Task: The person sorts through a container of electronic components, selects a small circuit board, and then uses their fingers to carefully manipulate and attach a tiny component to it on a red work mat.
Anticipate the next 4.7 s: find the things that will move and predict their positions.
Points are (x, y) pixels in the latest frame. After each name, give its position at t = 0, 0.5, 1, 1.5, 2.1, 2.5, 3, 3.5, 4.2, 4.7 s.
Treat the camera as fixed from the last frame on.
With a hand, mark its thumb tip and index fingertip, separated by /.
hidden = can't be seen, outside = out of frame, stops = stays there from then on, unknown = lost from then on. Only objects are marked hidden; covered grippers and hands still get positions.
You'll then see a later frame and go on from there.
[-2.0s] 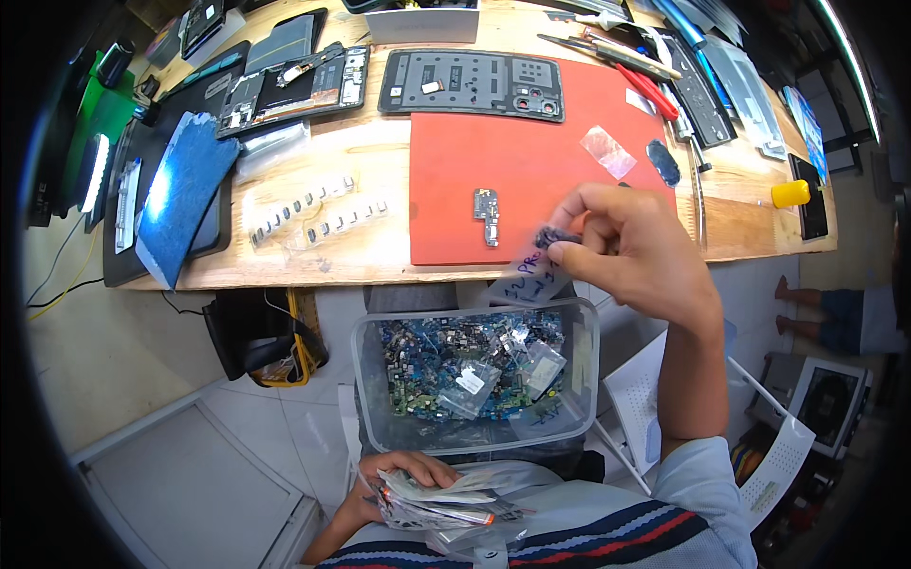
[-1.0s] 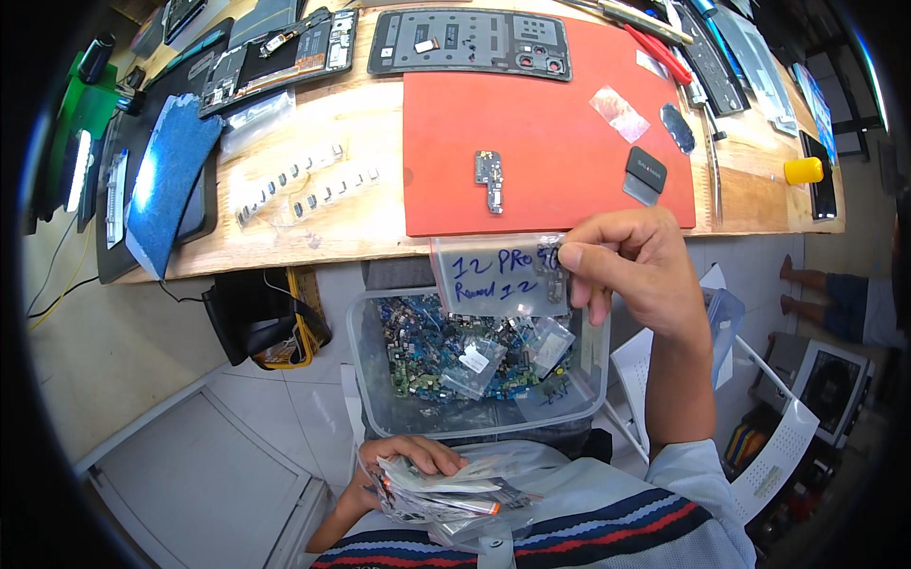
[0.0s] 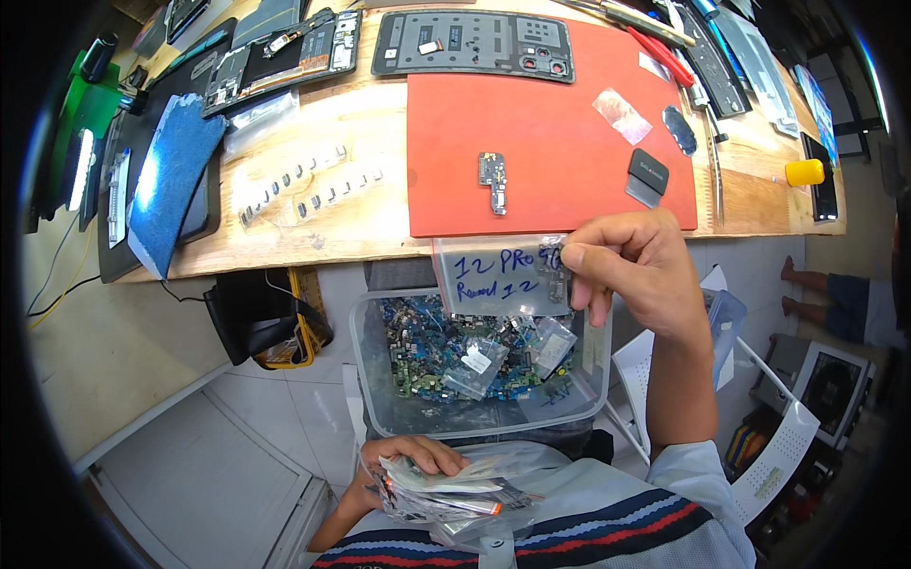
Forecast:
zip bag with blue handwritten '12 Pro' label: (503, 276) (503, 276) (502, 277) (504, 273) (535, 292) (538, 297) (550, 319) (550, 334) (430, 503) (384, 487)
bundle of clear zip bags: (448, 495) (449, 495) (449, 495) (449, 494) (450, 505) (447, 496) (420, 474) (422, 479) (403, 528) (399, 530)
left hand: (415, 513)/(431, 466) (408, 513)/(431, 467) (405, 513)/(430, 467) (415, 511)/(430, 467) (427, 521)/(437, 480) (423, 517)/(425, 471) (361, 482)/(390, 444) (362, 492)/(391, 450) (347, 496)/(384, 483) (340, 500)/(384, 466)
right hand: (563, 247)/(554, 267) (561, 250)/(554, 265) (563, 249)/(554, 264) (565, 244)/(554, 262) (605, 267)/(591, 277) (605, 286)/(595, 287) (622, 317)/(619, 292) (617, 361)/(612, 362) (513, 510)/(500, 500) (507, 370)/(476, 347)

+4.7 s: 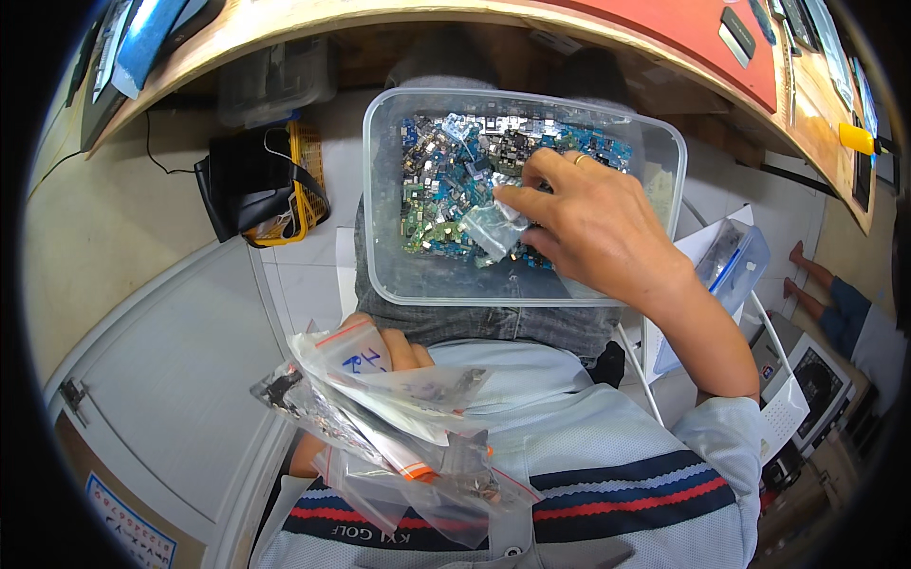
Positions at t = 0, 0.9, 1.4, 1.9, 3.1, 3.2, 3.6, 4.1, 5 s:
zip bag with blue handwritten '12 Pro' label: (373, 366) (416, 363) (414, 352) (413, 347) (404, 377) (403, 374) (395, 382) (401, 378) (414, 374)
bundle of clear zip bags: (387, 431) (406, 409) (408, 399) (407, 397) (413, 422) (414, 422) (412, 426) (418, 420) (426, 417)
small zip bag with white sticker: (497, 225) (569, 155) (580, 165) (599, 158) (452, 394) (452, 393) (453, 386) (454, 376) hidden
small zip bag with green circuit board: (596, 271) (596, 271) (596, 271) (596, 271) (596, 271) (594, 279) (663, 211) (612, 246) hidden
left hand: (313, 383)/(377, 334) (307, 356)/(378, 357) (301, 336)/(377, 354) (312, 322)/(375, 352) (310, 368)/(403, 359) (313, 369)/(414, 335) (350, 383)/(405, 374) (333, 364)/(408, 372) (369, 368)/(421, 370)
right hand: (541, 234)/(509, 196) (606, 175)/(585, 154) (624, 192)/(605, 174) (643, 185)/(627, 165) (614, 324)/(616, 303) (614, 326)/(613, 299) (682, 215)/(671, 215) (634, 247)/(622, 243) (621, 215)/(614, 201)

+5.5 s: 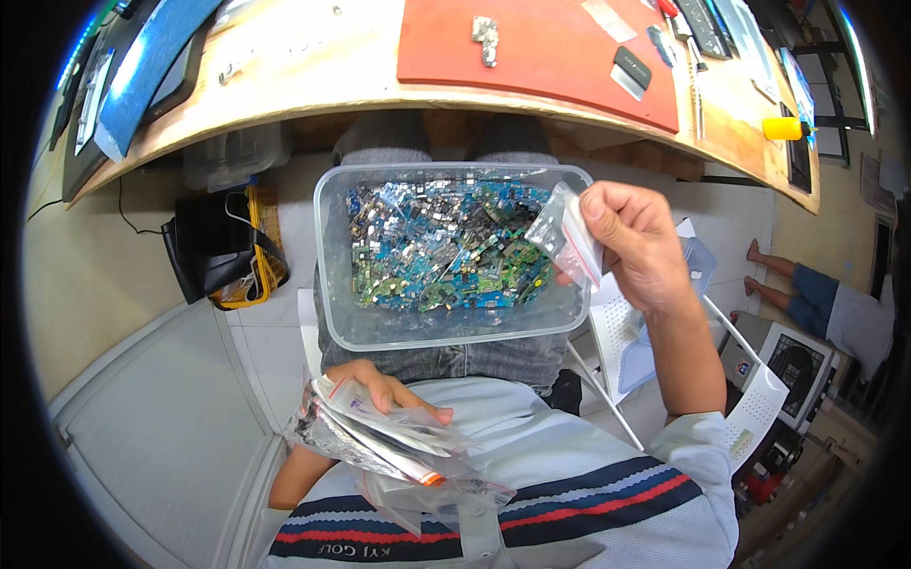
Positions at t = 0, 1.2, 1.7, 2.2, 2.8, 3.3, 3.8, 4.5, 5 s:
zip bag with blue handwritten '12 Pro' label: (370, 411) (378, 431) (364, 428) (366, 423) (366, 430) (365, 427) (370, 417) stops
bundle of clear zip bags: (387, 447) (382, 462) (376, 462) (381, 459) (382, 462) (381, 460) (388, 453) stops
small zip bag with pale part: (565, 235) (444, 437) hidden hidden hidden hidden hidden hidden hidden
clear zip bag with blue circuit board: hidden hidden hidden hidden (504, 271) (511, 265) (514, 243) (536, 258) (499, 271)
left hand: (337, 401)/(377, 408) (289, 411)/(378, 418) (292, 419)/(372, 420) (283, 418)/(371, 415) (296, 415)/(372, 418) (290, 423)/(372, 417) (319, 415)/(378, 416) (324, 402)/(373, 411) (326, 411)/(372, 412)
right hand: (586, 198)/(562, 226) (483, 441)/(462, 423) (494, 268)/(451, 242) (509, 268)/(476, 202) (532, 266)/(510, 254) (529, 263)/(534, 248) (549, 229)/(548, 228) (574, 265)/(567, 250) (514, 272)/(516, 252)

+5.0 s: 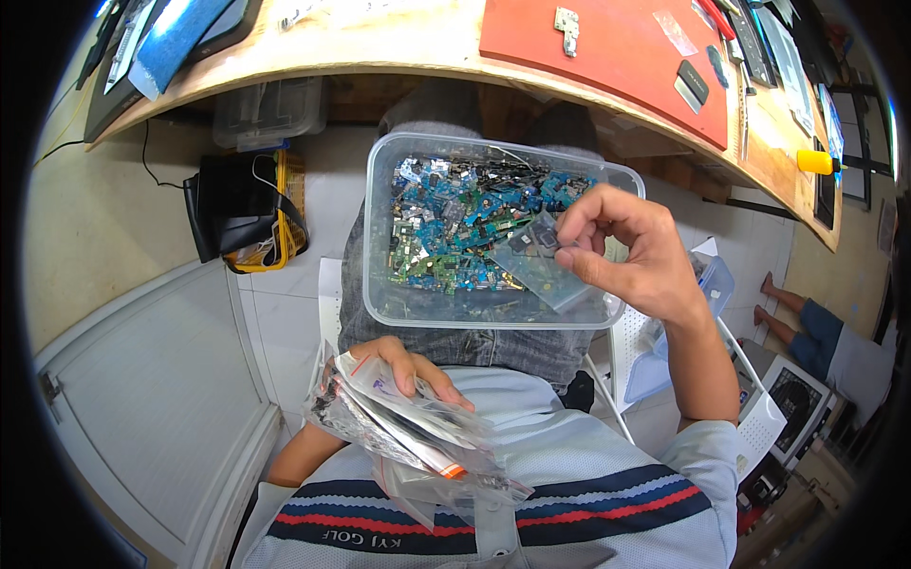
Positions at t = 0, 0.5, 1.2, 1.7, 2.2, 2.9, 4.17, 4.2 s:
zip bag with blue handwritten '12 Pro' label: (391, 391) (394, 389) (381, 413) (383, 416) (381, 413) (376, 413) (367, 426) (367, 427)
bundle of clear zip bags: (406, 430) (406, 426) (392, 442) (396, 447) (394, 447) (391, 445) (382, 460) (381, 460)
clear zip bag with blue circuit board: (545, 260) (475, 407) (461, 425) (468, 441) (465, 441) (463, 440) (460, 452) (460, 452)
left hand: (348, 385)/(397, 391) (336, 374)/(400, 385) (341, 412)/(377, 398) (343, 418)/(382, 399) (340, 413)/(383, 401) (338, 421)/(381, 394) (342, 436)/(372, 406) (339, 431)/(372, 407)
right hand: (560, 263)/(564, 243) (495, 428)/(495, 419) (480, 363)/(487, 283) (520, 339)/(567, 269) (521, 340)/(541, 232) (508, 395)/(519, 294) (588, 274)/(562, 245) (589, 277)/(565, 248)

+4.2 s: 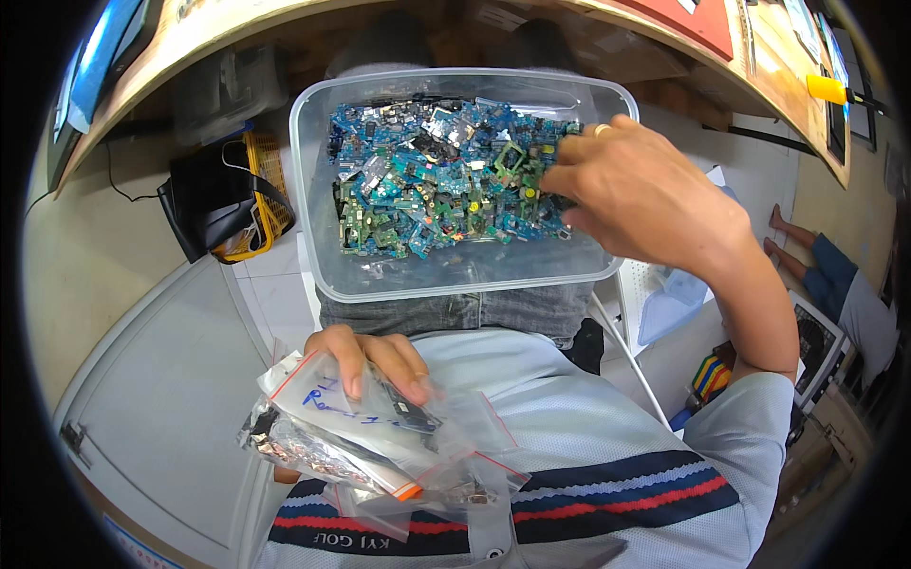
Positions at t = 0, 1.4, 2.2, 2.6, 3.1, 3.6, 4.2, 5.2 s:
zip bag with blue handwritten '12 Pro' label: (347, 410) (355, 401) (355, 395) (355, 395) (358, 393) (358, 393) hidden (358, 393)
bundle of clear zip bags: (367, 444) (378, 435) (377, 430) (377, 430) (378, 428) (380, 429) hidden (380, 428)
left hand: (320, 419)/(350, 388) (322, 401)/(358, 386) (312, 402)/(360, 383) (310, 403)/(360, 382) (313, 409)/(358, 377) (300, 394)/(361, 382) unknown
right hand: (583, 208)/(551, 177) (575, 206)/(558, 168) (537, 182)/(521, 133) (533, 179)/(528, 137) (529, 201)/(530, 165) (529, 219)/(533, 176) (569, 197)/(555, 179) (553, 169)/(574, 164)

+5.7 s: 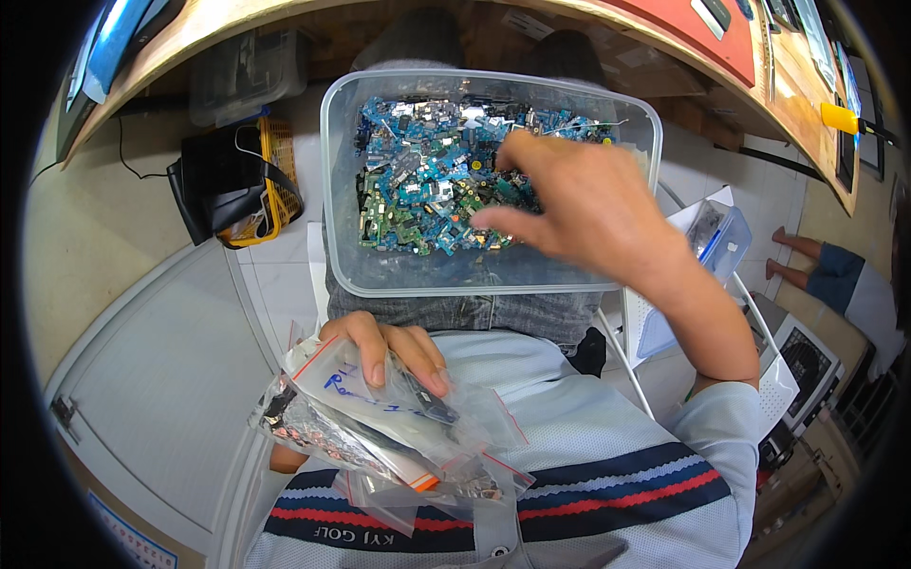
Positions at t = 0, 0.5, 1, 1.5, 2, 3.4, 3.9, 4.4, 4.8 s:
zip bag with blue handwritten '12 Pro' label: (367, 394) (369, 391) (367, 392) (363, 387) (357, 381) stops
small blue circuit board: hidden hidden hidden hidden hidden hidden (493, 145) (528, 174) (543, 159)
left hand: (312, 396)/(369, 379) (310, 382)/(370, 378) (328, 402)/(369, 379) (327, 412)/(360, 371) (325, 406)/(355, 363) (309, 391)/(356, 367) (308, 381)/(356, 366) (294, 361)/(359, 369) (284, 362)/(359, 371)
right hand: (499, 207)/(522, 162) (569, 182)/(582, 163) (572, 219)/(551, 191) (532, 221)/(534, 202) (526, 224)/(524, 212) (539, 204)/(509, 174) (541, 201)/(523, 163) (536, 168)/(549, 179) (554, 165)/(568, 164)

